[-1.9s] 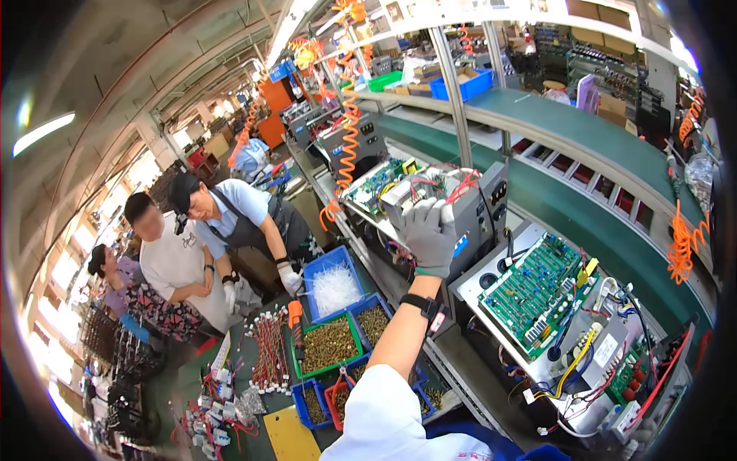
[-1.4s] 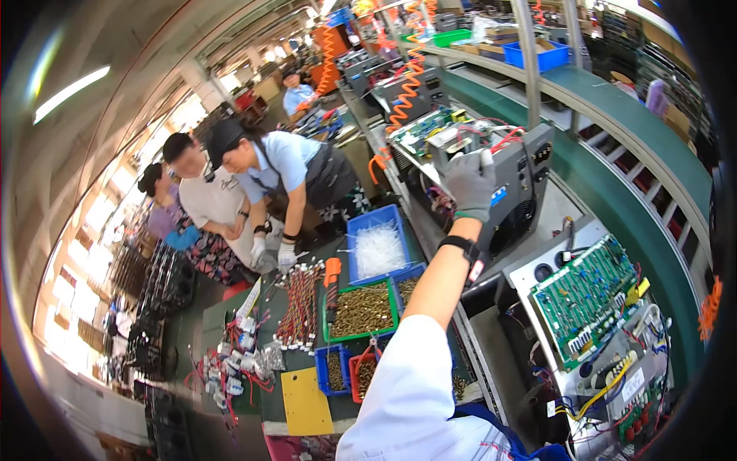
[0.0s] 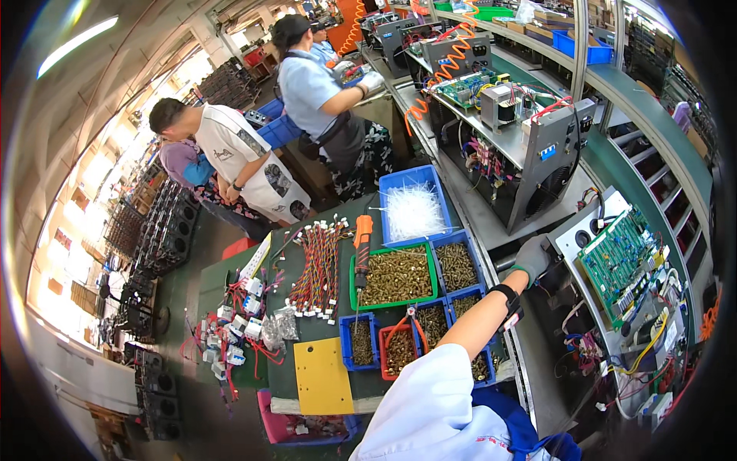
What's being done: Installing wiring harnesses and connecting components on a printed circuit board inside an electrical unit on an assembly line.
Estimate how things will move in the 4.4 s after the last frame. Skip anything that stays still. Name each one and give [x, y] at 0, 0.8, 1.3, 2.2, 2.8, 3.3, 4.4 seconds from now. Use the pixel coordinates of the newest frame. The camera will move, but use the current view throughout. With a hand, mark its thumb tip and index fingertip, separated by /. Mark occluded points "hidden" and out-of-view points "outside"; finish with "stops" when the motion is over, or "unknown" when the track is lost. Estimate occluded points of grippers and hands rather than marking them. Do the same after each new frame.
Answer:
open electrical unit with green board and transformer: [622, 300] [618, 319] [613, 318] [634, 337] stops
left hand: [544, 253]/[550, 240] [524, 263]/[525, 256] [527, 262]/[527, 255] [585, 252]/[590, 229] [609, 248]/[607, 233] [607, 210]/[596, 211] [604, 224]/[601, 223]

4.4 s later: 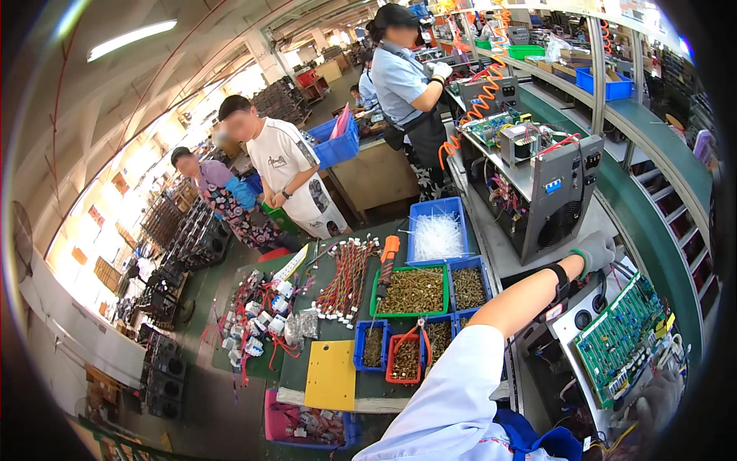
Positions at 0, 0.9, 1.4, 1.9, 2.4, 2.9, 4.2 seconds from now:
short red twisted lead: hidden [636, 268] [626, 271] [636, 270] [624, 269] [625, 271] [620, 280]
left hand: [607, 257]/[605, 256] [640, 241]/[639, 250] [635, 257]/[629, 265] [642, 252]/[640, 262] [630, 265]/[628, 263] [630, 272]/[625, 267] [633, 264]/[629, 263]
right hand: [640, 403]/[646, 400] [626, 410]/[632, 405] stops

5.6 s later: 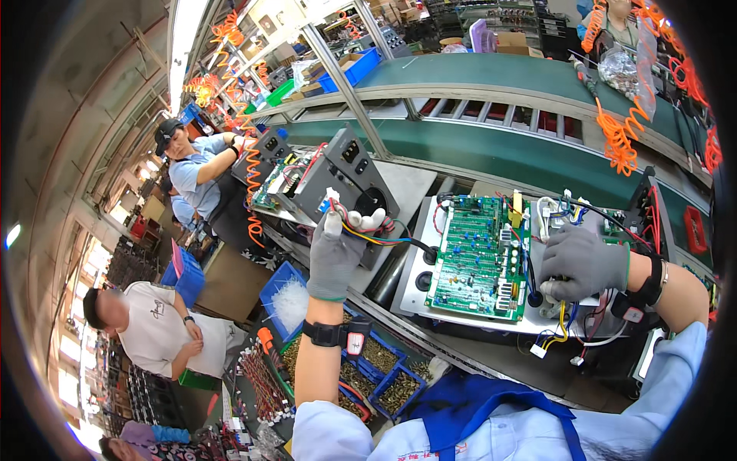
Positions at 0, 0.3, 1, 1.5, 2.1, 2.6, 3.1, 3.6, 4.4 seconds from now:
multicolored wire harness with white connector: [380, 241] [379, 258] [375, 268] [421, 274] [424, 273] [424, 273] [422, 276] [417, 280] [429, 275]
left hand: [331, 211]/[347, 212] [351, 219]/[370, 208] [334, 230]/[358, 234] [428, 287]/[418, 299] [432, 289]/[411, 298] [435, 287]/[414, 293] [428, 291]/[416, 296] [421, 293]/[414, 295] [437, 284]/[424, 290]
right hand: [550, 293]/[552, 283] [554, 293]/[554, 287] [551, 293]/[553, 284] [551, 293]/[553, 284] [550, 295]/[556, 286] [550, 296]/[560, 285] [548, 298]/[553, 289] [548, 299]/[556, 291] [544, 233]/[545, 230]

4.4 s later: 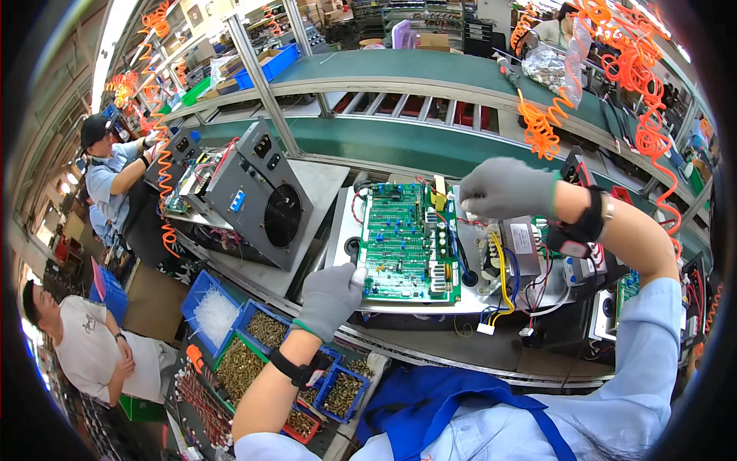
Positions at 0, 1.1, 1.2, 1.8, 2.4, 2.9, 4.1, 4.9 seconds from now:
multicolored wire harness with white connector: [354, 265] [355, 263] [356, 262] [355, 260] [354, 262] [354, 264] [353, 262] [323, 281]
thin red and blue lead with white plug: [454, 230] [461, 217] [462, 217] [455, 210] [463, 219] [461, 222] [448, 226] [444, 232]
left hand: [364, 274]/[351, 282] [370, 272]/[357, 284] [370, 273]/[357, 284] [366, 272]/[353, 283] [367, 277]/[353, 288] [369, 279]/[354, 289] [363, 271]/[352, 286] [443, 244]/[439, 228]
right hand: [473, 209]/[473, 208] [461, 211]/[466, 218] [463, 209]/[467, 215] [457, 200]/[452, 202] [470, 217]/[477, 213] [474, 223]/[478, 216] [464, 230]/[469, 224] [453, 249]/[472, 243]

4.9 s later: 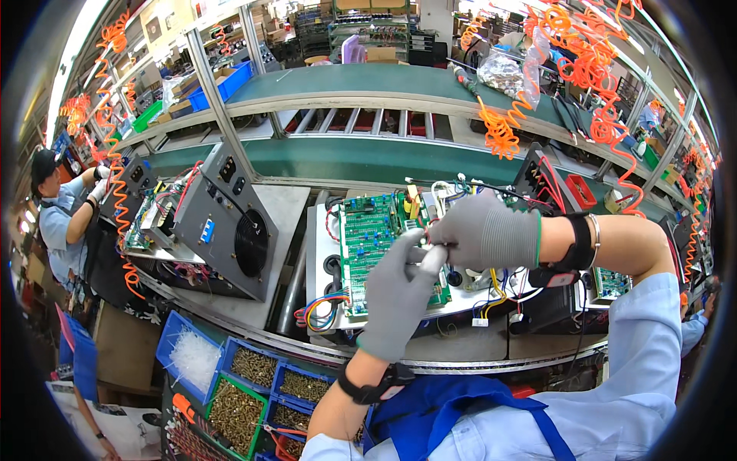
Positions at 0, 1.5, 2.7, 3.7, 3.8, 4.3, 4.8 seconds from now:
long red and black twisted wire: hidden hidden hidden [420, 216] [441, 202] [488, 171] [504, 153]
left hand: [431, 252]/[422, 237] [429, 267]/[422, 241] [405, 280]/[395, 265] [404, 265]/[396, 248] [423, 255]/[417, 234] [443, 261]/[424, 235] [437, 251]/[423, 239]
right hand: [441, 255]/[457, 247] [445, 248]/[456, 252] [439, 229]/[442, 225] [448, 219]/[441, 206] [461, 182]/[457, 175] [528, 159]/[533, 159] [534, 136]/[535, 134]

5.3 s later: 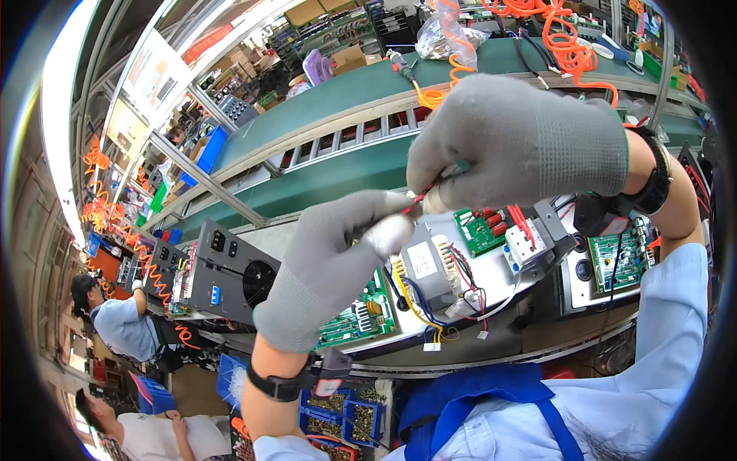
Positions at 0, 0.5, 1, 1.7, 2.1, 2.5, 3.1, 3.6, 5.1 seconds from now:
long red and black twisted wire: [415, 202] [312, 260] [381, 209] [446, 199] [437, 193] [439, 199] [445, 196] [445, 194] [425, 191]
black sleeved cable with white connector: [432, 197] [427, 198] [448, 127] [478, 91] [480, 86] [480, 89] [485, 89] [497, 108] [484, 97]
left hand: [396, 211]/[405, 201] [274, 192]/[298, 196] [390, 196]/[395, 199] [444, 196]/[446, 198] [443, 186]/[433, 190] [440, 196]/[429, 205] [446, 196]/[434, 204] [444, 192]/[434, 200] [433, 167]/[421, 169]
right hand: [449, 199]/[442, 185] [447, 208]/[440, 184] [463, 104]/[469, 120] [477, 119]/[470, 132] [484, 122]/[474, 135] [483, 122]/[473, 135] [483, 122]/[480, 139] [485, 119]/[475, 133] [479, 125]/[480, 141]

